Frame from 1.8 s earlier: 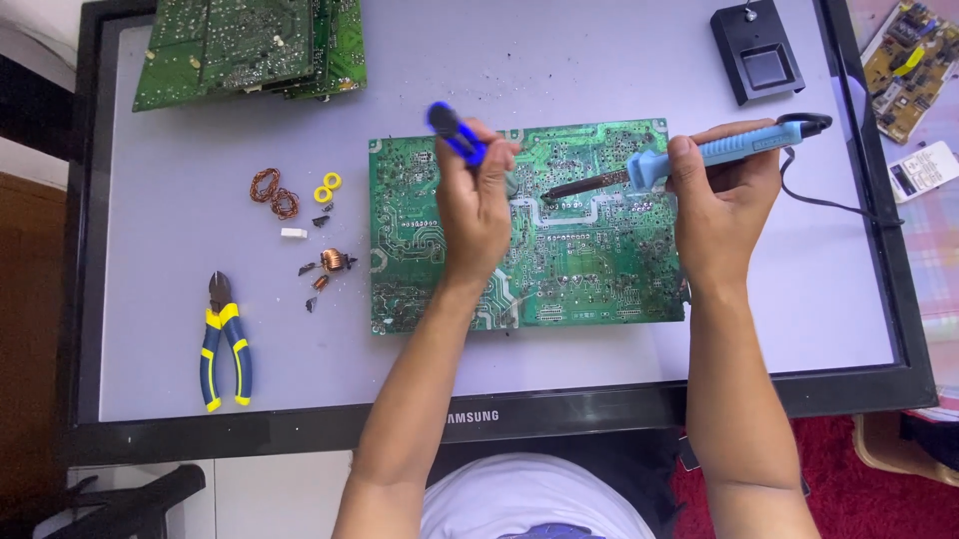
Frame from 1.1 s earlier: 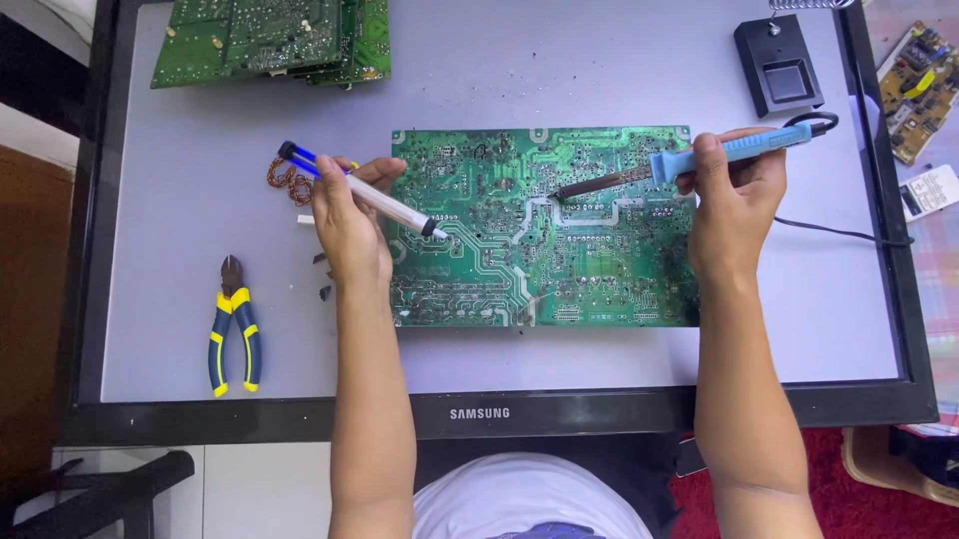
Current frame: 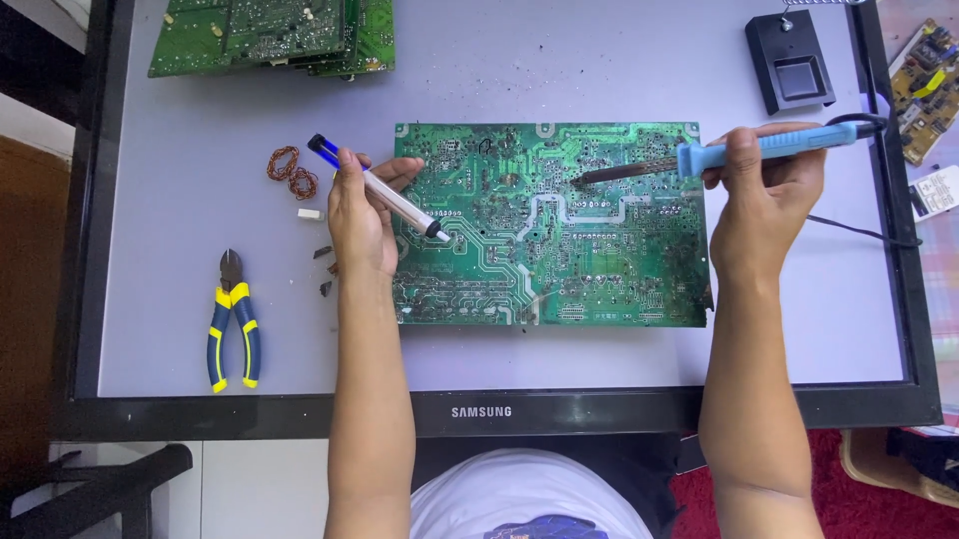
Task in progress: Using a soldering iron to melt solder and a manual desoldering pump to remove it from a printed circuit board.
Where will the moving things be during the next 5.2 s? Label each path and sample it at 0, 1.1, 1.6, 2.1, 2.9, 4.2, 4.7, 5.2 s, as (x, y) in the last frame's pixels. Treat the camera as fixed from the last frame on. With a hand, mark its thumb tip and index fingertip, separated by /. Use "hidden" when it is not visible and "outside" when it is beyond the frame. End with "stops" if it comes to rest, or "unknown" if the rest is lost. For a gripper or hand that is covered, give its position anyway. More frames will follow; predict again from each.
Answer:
light blue soldering iron: (710, 156) (723, 163) (722, 164) (718, 166) (715, 170) (710, 165) (700, 123) (703, 130)
right hand: (743, 127)/(756, 140) (752, 129)/(767, 138) (753, 130)/(765, 138) (746, 134)/(763, 137) (740, 138)/(753, 143) (714, 143)/(747, 141) (716, 86)/(736, 86) (723, 89)/(740, 94)

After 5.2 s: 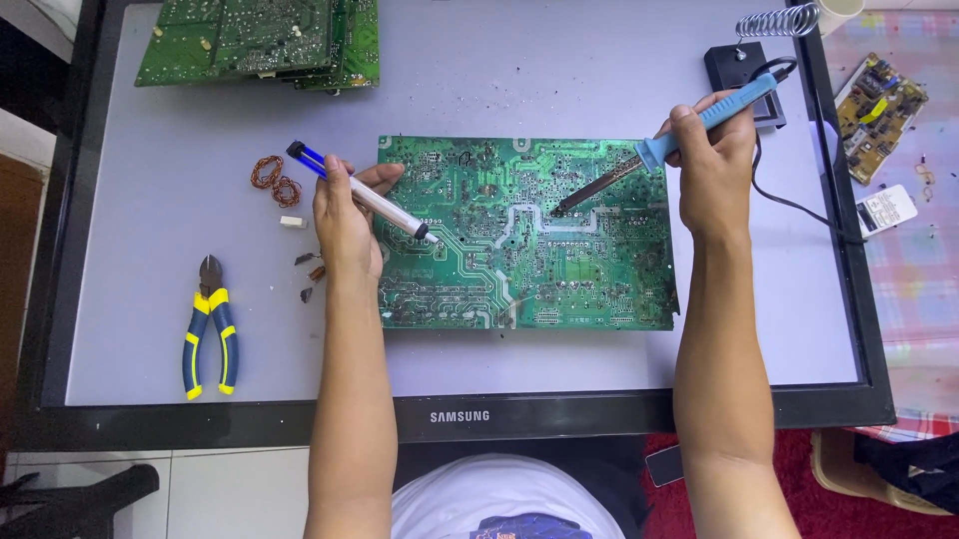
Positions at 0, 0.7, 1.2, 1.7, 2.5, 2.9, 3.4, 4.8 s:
light blue soldering iron: (665, 145) (662, 162) (667, 177) (666, 183) (672, 184) (668, 184) (671, 185) (697, 185)
blue and silver desoldering pump: (361, 192) (362, 193) (350, 189) (460, 148) (458, 167) (436, 204) (467, 178) (526, 169)
left hand: (328, 161)/(352, 168) (328, 162)/(352, 170) (313, 164)/(336, 166) (468, 143)/(470, 137) (463, 157)/(466, 130) (357, 187)/(437, 224) (451, 174)/(480, 143) (550, 167)/(546, 145)
right hand: (682, 108)/(697, 113) (666, 133)/(693, 132) (670, 150)/(700, 152) (664, 161)/(691, 161) (671, 159)/(698, 163) (673, 160)/(699, 165) (672, 159)/(696, 166) (711, 152)/(730, 162)

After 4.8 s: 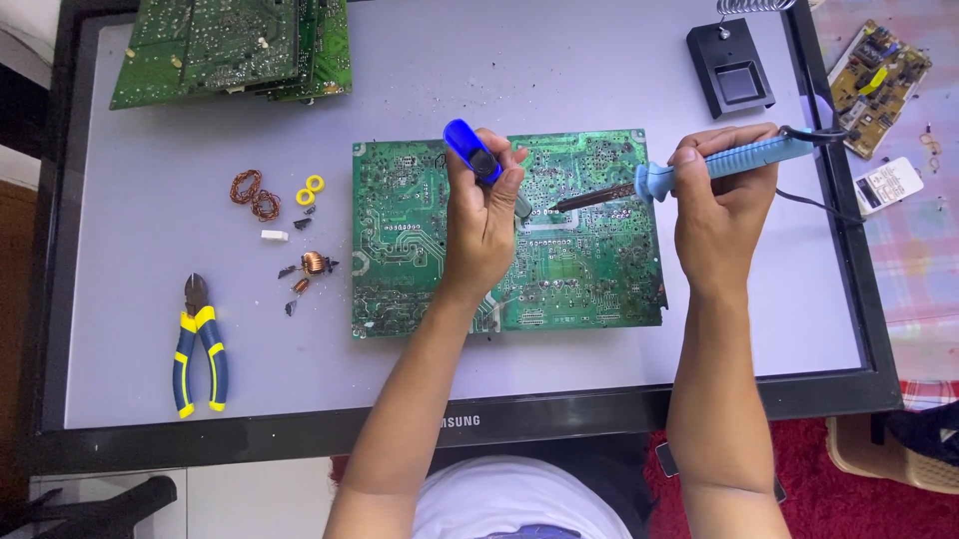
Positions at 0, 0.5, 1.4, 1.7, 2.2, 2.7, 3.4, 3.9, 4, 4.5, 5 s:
light blue soldering iron: (671, 175) (667, 174) (654, 172) (651, 165) (658, 166) (656, 168) (651, 169) (648, 157) stops
blue and silver desoldering pump: (490, 171) (510, 186) (425, 207) (446, 199) (447, 185) (390, 180) (400, 182) (408, 180) stops
left hand: (514, 168)/(508, 145) (524, 183)/(525, 170) (360, 191)/(438, 226) (427, 189)/(475, 218) (459, 190)/(480, 172) (389, 162)/(382, 147) (403, 166)/(395, 150) (418, 166)/(395, 144) (418, 165)/(395, 144) (424, 168)/(399, 145) (432, 169)/(407, 148)
right hand: (683, 141)/(704, 150) (681, 138)/(699, 147) (658, 145)/(676, 146) (659, 133)/(670, 139) (671, 135)/(684, 136) (671, 136)/(680, 139) (654, 143)/(673, 143) (652, 143)/(668, 134) (649, 146)/(665, 133) (655, 138)/(671, 134) (655, 137)/(677, 131)

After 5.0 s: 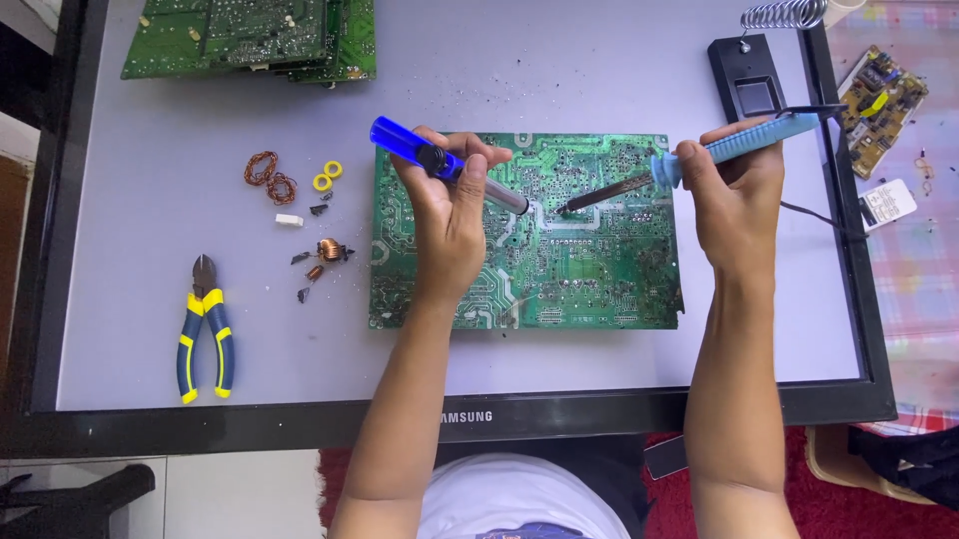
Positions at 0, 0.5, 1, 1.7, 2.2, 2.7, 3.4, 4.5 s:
light blue soldering iron: (683, 165) (684, 166) (684, 175) (674, 204) (601, 198) (601, 211) (600, 210) (591, 214)
blue and silver desoldering pump: (454, 169) (446, 169) (358, 167) (355, 191) (353, 191) (310, 186) (338, 186) (338, 186)
left hand: (474, 160)/(452, 137) (460, 157)/(441, 144) (353, 151)/(332, 140) (321, 172)/(324, 173) (318, 172)/(320, 176) (300, 171)/(283, 164) (318, 167)/(309, 165) (316, 164)/(309, 163)
right hand: (689, 143)/(711, 138) (692, 143)/(703, 141) (692, 155)/(709, 154) (673, 194)/(689, 199) (613, 170)/(625, 195) (611, 186)/(625, 208) (610, 189)/(623, 207) (601, 196)/(610, 209)

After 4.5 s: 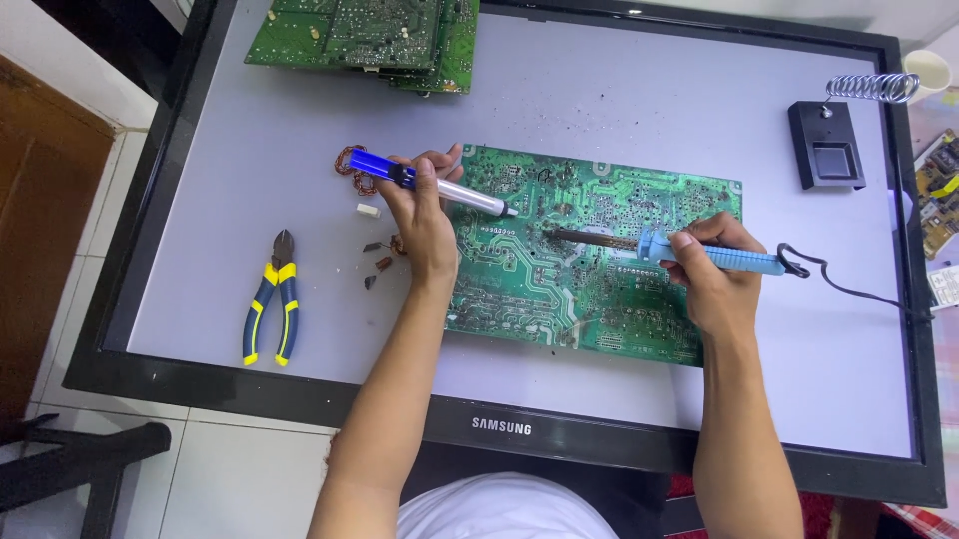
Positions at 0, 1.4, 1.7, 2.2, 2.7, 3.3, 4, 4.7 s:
right hand: (677, 233)/(683, 247) (661, 223)/(666, 233) stops

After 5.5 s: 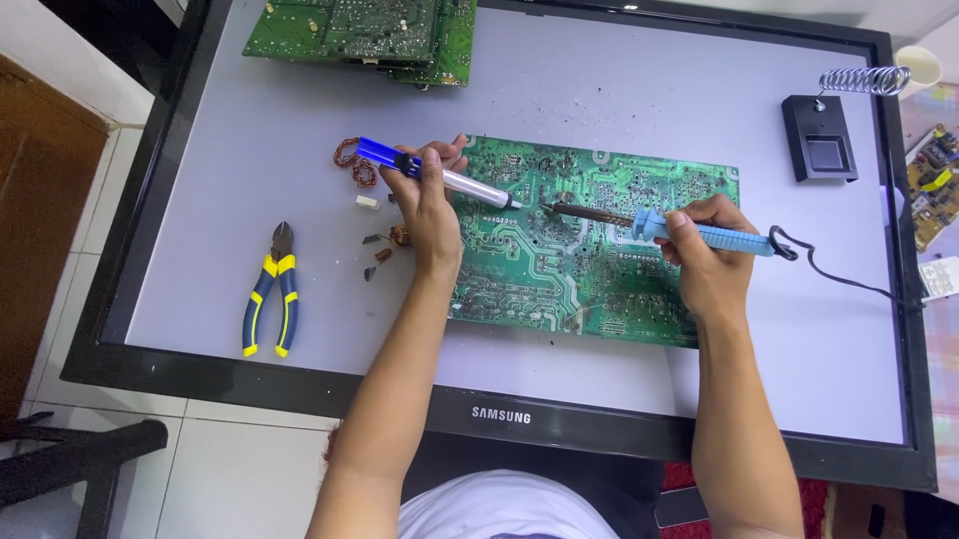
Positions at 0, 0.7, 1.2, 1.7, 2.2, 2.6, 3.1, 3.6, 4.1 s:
light blue soldering iron: (659, 226) (655, 219) (643, 189) (633, 182) (628, 176) (621, 164) (624, 184) (665, 188) (661, 189)
blue and silver desoldering pump: (439, 177) (436, 178) (436, 178) (435, 178) (436, 178) (438, 178) (434, 170) (453, 159) (433, 159)
left hand: (426, 152)/(418, 152) (419, 153)/(413, 155) (417, 153)/(411, 159) (415, 152)/(408, 157) (414, 152)/(408, 156) (415, 151)/(410, 158) (420, 145)/(411, 146) (472, 148)/(452, 139) (436, 139)/(421, 130)
right hand: (672, 210)/(675, 225) (664, 203)/(669, 218) (643, 171)/(645, 186) (635, 166)/(640, 183) (629, 155)/(638, 173) (621, 142)/(631, 163) (623, 164)/(632, 184) (678, 165)/(679, 187) (674, 167)/(675, 189)

